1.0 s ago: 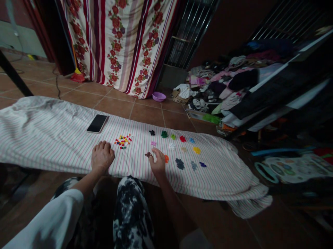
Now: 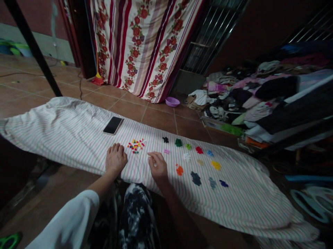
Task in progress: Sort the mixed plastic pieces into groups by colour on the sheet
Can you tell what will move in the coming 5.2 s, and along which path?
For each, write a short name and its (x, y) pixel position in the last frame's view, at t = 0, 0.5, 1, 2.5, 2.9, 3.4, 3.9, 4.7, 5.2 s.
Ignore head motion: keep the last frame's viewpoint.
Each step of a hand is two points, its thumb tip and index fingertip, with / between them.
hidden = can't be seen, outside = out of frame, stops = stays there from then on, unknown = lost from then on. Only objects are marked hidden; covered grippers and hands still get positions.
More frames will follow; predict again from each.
small orange plastic piece: hidden hidden (142, 149) (180, 170) hidden hidden hidden hidden hidden
right hand: (152, 159)/(147, 156) (143, 150)/(140, 147) (143, 151)/(141, 151) (182, 171)/(178, 167) (174, 170)/(173, 164) (178, 171)/(175, 168) (177, 170)/(175, 169) (177, 170)/(174, 167) (173, 166)/(170, 162)

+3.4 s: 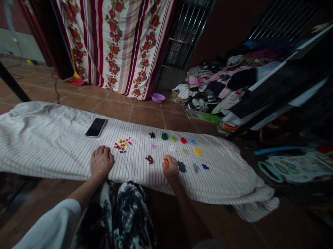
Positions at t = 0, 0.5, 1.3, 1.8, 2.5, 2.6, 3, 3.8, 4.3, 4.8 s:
small orange plastic piece: hidden hidden hidden hidden hidden hidden hidden (121, 143) (154, 148) (166, 158)
right hand: (165, 162)/(162, 160) (164, 161)/(162, 161) (164, 161)/(162, 159) (159, 158)/(157, 155) (120, 145)/(117, 145) (120, 144)/(117, 145) (119, 144)/(118, 145) (121, 145)/(120, 144) (155, 150)/(151, 148) (169, 160)/(165, 158)

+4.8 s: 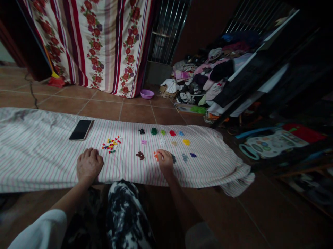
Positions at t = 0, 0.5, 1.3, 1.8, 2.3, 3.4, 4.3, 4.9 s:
right hand: (160, 153)/(156, 152) (156, 155)/(153, 150) (156, 155)/(153, 151) (159, 164)/(153, 150) (156, 160)/(154, 151) (162, 153)/(161, 148) (103, 147)/(101, 147) (102, 147)/(100, 148)

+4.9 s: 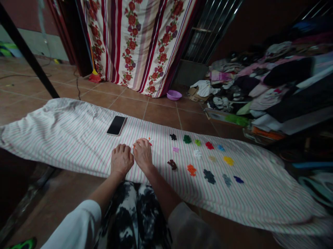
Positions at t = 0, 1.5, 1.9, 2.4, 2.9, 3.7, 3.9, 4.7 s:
right hand: (134, 147)/(131, 147) (192, 168)/(186, 163) (199, 167)/(192, 160) (204, 169)/(197, 162) (202, 169)/(196, 163) (156, 153)/(149, 151) (148, 152)/(142, 150) (141, 149)/(140, 149)

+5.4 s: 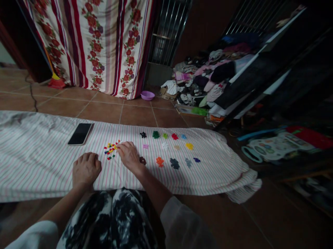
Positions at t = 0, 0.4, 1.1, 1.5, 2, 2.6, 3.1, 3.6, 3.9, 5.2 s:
small red plastic piece: (117, 147) (142, 143) (168, 138) (179, 135) (176, 136) hidden hidden hidden hidden hidden
right hand: (118, 149)/(115, 148) (144, 145)/(140, 144) unknown

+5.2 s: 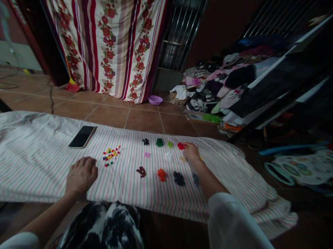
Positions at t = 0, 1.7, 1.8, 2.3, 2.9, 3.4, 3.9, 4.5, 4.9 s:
small red plastic piece: hidden hidden hidden hidden hidden (117, 152) (118, 152) (140, 148) (177, 145)

